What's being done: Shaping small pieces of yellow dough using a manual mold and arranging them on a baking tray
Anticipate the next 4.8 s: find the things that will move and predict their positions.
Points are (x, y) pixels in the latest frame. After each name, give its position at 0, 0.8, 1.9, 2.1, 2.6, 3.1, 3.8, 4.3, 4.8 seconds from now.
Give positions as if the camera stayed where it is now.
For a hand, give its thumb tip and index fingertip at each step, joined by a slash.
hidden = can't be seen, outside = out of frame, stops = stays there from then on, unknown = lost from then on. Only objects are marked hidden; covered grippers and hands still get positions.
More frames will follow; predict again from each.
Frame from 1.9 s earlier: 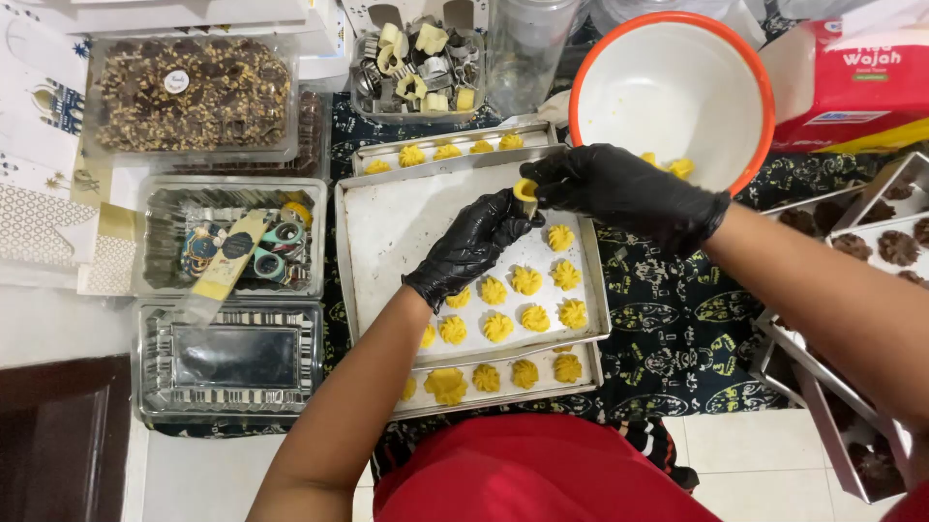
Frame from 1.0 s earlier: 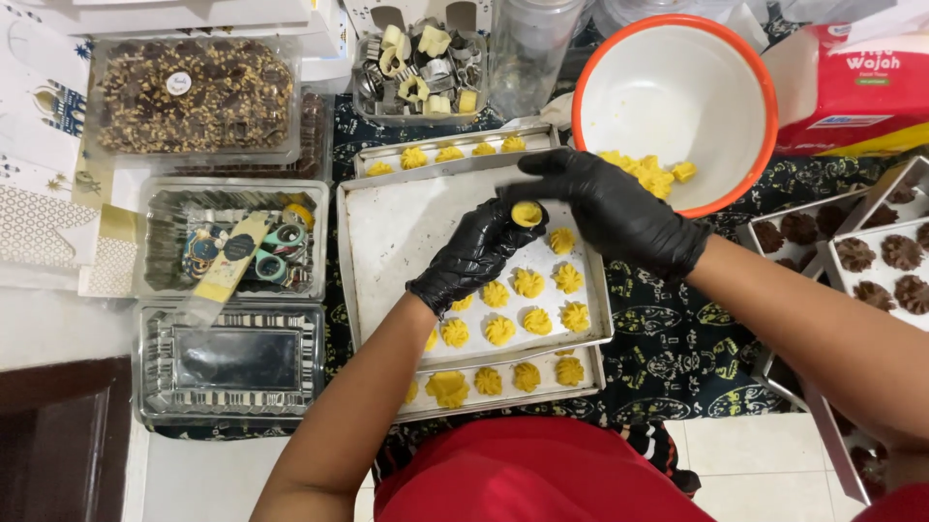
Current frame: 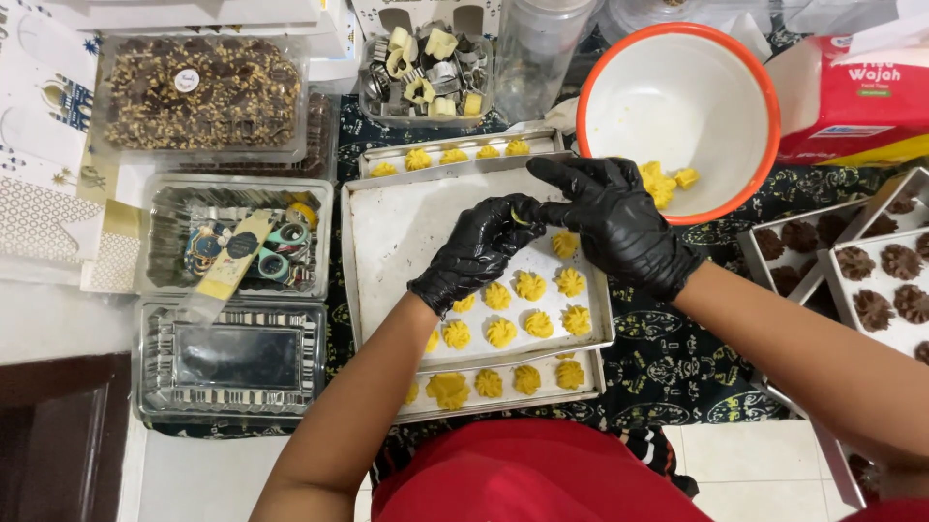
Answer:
left hand: (541, 230)/(542, 214) (530, 226)/(527, 194) (541, 230)/(538, 201) (541, 229)/(536, 203) (530, 225)/(531, 198) (539, 224)/(533, 202) (535, 226)/(522, 218) (527, 226)/(529, 197) (534, 230)/(540, 194)
right hand: (564, 201)/(520, 200) (572, 249)/(545, 203) (619, 151)/(632, 135) (537, 214)/(530, 199) (555, 192)/(527, 179) (563, 182)/(549, 152) (532, 233)/(522, 214) (683, 138)/(645, 91) (542, 204)/(522, 184)

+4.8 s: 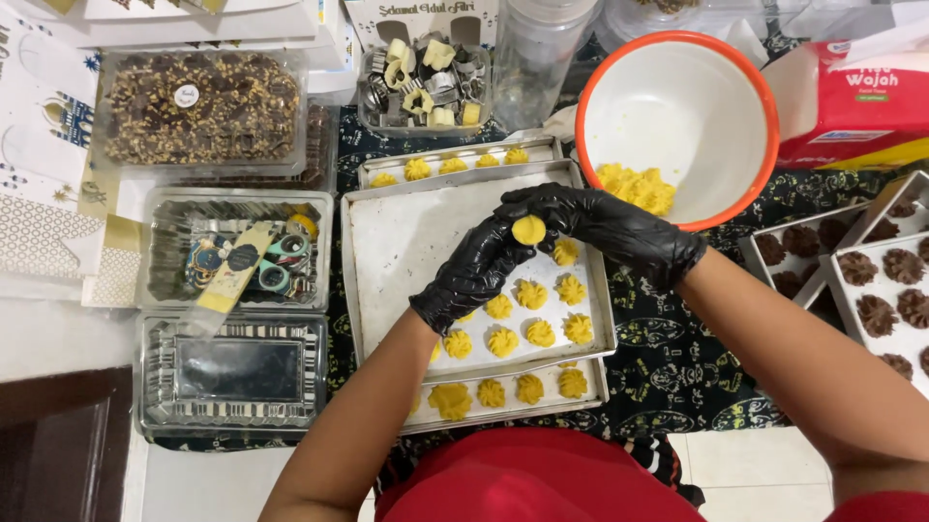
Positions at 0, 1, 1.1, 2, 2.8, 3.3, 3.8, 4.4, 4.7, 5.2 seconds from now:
left hand: (532, 243)/(538, 207) (530, 242)/(533, 214) (532, 245)/(535, 217) (543, 249)/(543, 235) (542, 252)/(546, 240) (544, 247)/(549, 242) (540, 250)/(543, 247) (541, 256)/(539, 246) (518, 251)/(533, 226) (533, 251)/(528, 221)
right hand: (539, 218)/(519, 198) (664, 168)/(647, 146) (680, 181)/(628, 148) (534, 252)/(535, 220) (534, 240)/(530, 207) (534, 244)/(522, 202) (527, 226)/(523, 214) (527, 229)/(523, 209) (536, 224)/(535, 206) (532, 235)/(524, 192)

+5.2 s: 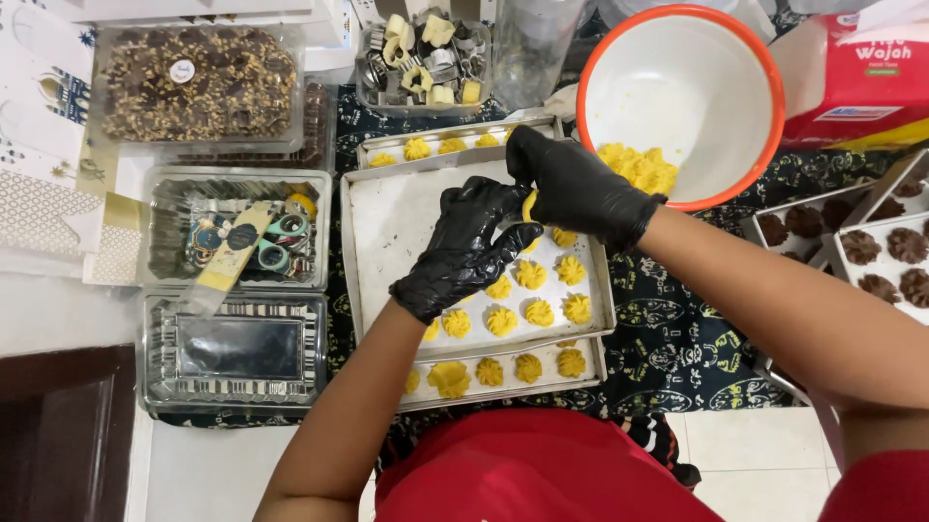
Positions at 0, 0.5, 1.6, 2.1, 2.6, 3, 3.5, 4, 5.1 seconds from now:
small metal nozzle-shaped cookie mold: (531, 209) (520, 202) (504, 197) (508, 202) (504, 202) (504, 200) (501, 200) (494, 195) (486, 196)
left hand: (531, 228)/(527, 198) (522, 222)/(517, 192) (519, 211)/(497, 148) (508, 214)/(482, 145) (524, 212)/(484, 142) (526, 213)/(483, 147) (518, 207)/(485, 146) (509, 211)/(480, 151) (511, 208)/(491, 179)
right hand: (531, 213)/(523, 170) (532, 189)/(536, 141) (549, 204)/(510, 204) (566, 192)/(488, 169) (525, 208)/(493, 193) (537, 180)/(529, 170) (528, 218)/(516, 193) (541, 173)/(523, 172) (512, 177)/(493, 169)

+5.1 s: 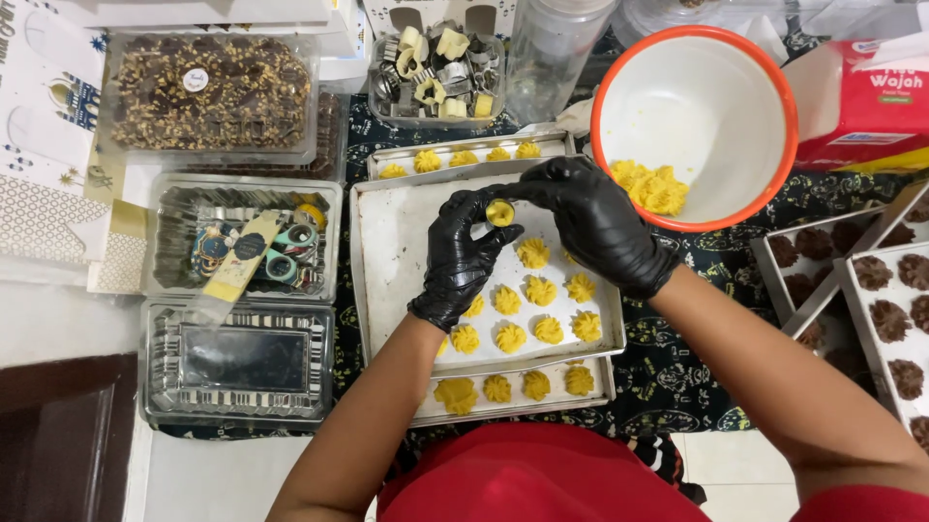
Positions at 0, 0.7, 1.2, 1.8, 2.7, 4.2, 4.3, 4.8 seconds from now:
left hand: (524, 226)/(506, 196) (519, 224)/(505, 200) (518, 223)/(507, 211) (511, 218)/(506, 209) (532, 233)/(521, 205) (523, 236)/(521, 213) stops
right hand: (529, 197)/(509, 188) (529, 223)/(497, 211) (529, 214)/(506, 193) (539, 209)/(526, 174) (555, 222)/(516, 210) (652, 182)/(651, 161) (664, 151)/(669, 132) (651, 112)/(655, 115)

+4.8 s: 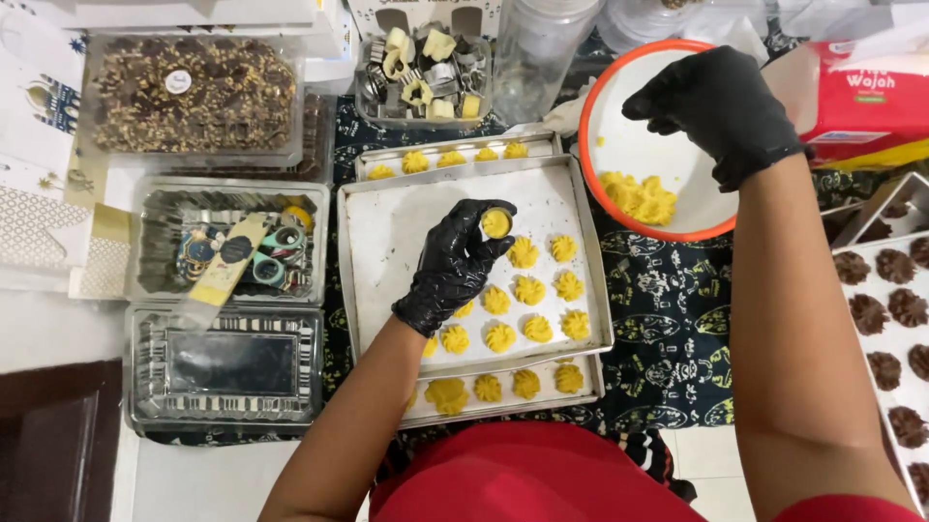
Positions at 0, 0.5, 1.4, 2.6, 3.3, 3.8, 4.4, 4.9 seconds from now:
left hand: (510, 233)/(509, 212) (508, 235)/(507, 210) (511, 233)/(502, 208) (503, 216)/(496, 203) (508, 224)/(498, 206) (493, 231)/(487, 210) (508, 234)/(497, 219) (508, 229)/(493, 209)
right hand: (636, 111)/(640, 115) (644, 142)/(626, 136) (500, 227)/(495, 223) (549, 224)/(498, 219) (525, 218)/(486, 220) (529, 221)/(484, 221) (552, 230)/(493, 231) (538, 224)/(488, 218)

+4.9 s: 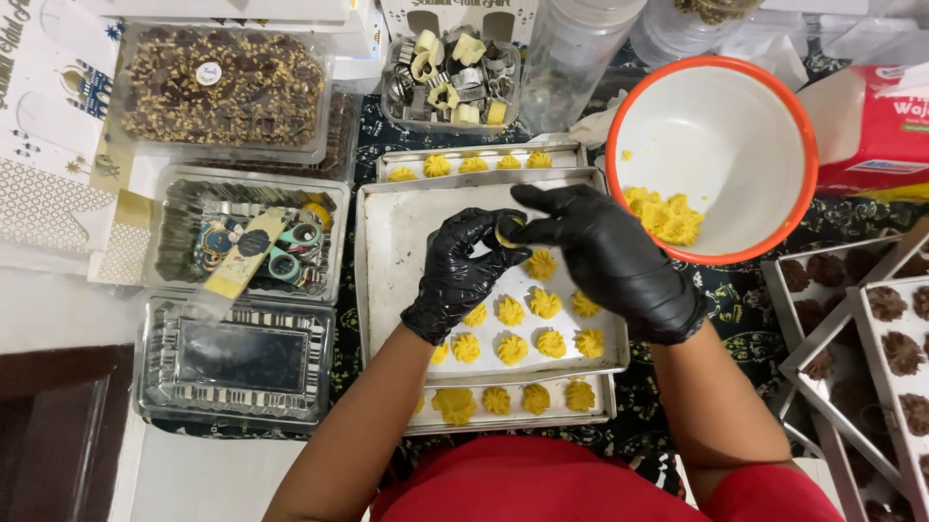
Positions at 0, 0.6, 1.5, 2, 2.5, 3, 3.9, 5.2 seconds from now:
small metal nozzle-shaped cookie mold: (508, 231) (506, 231) (506, 230) (494, 238) (516, 255) stops
left hand: (530, 239)/(515, 218) (533, 242)/(512, 219) (519, 247)/(518, 220) (512, 257)/(503, 221) (518, 257)/(522, 250) (516, 268)/(521, 266) (523, 270)/(520, 257) (516, 272)/(512, 260)
right hand: (563, 237)/(511, 228) (526, 215)/(517, 192) (534, 211)/(528, 192) (520, 228)/(517, 209) (512, 265)/(518, 238) (513, 263)/(515, 237) (515, 245)/(510, 223) (504, 244)/(500, 220)

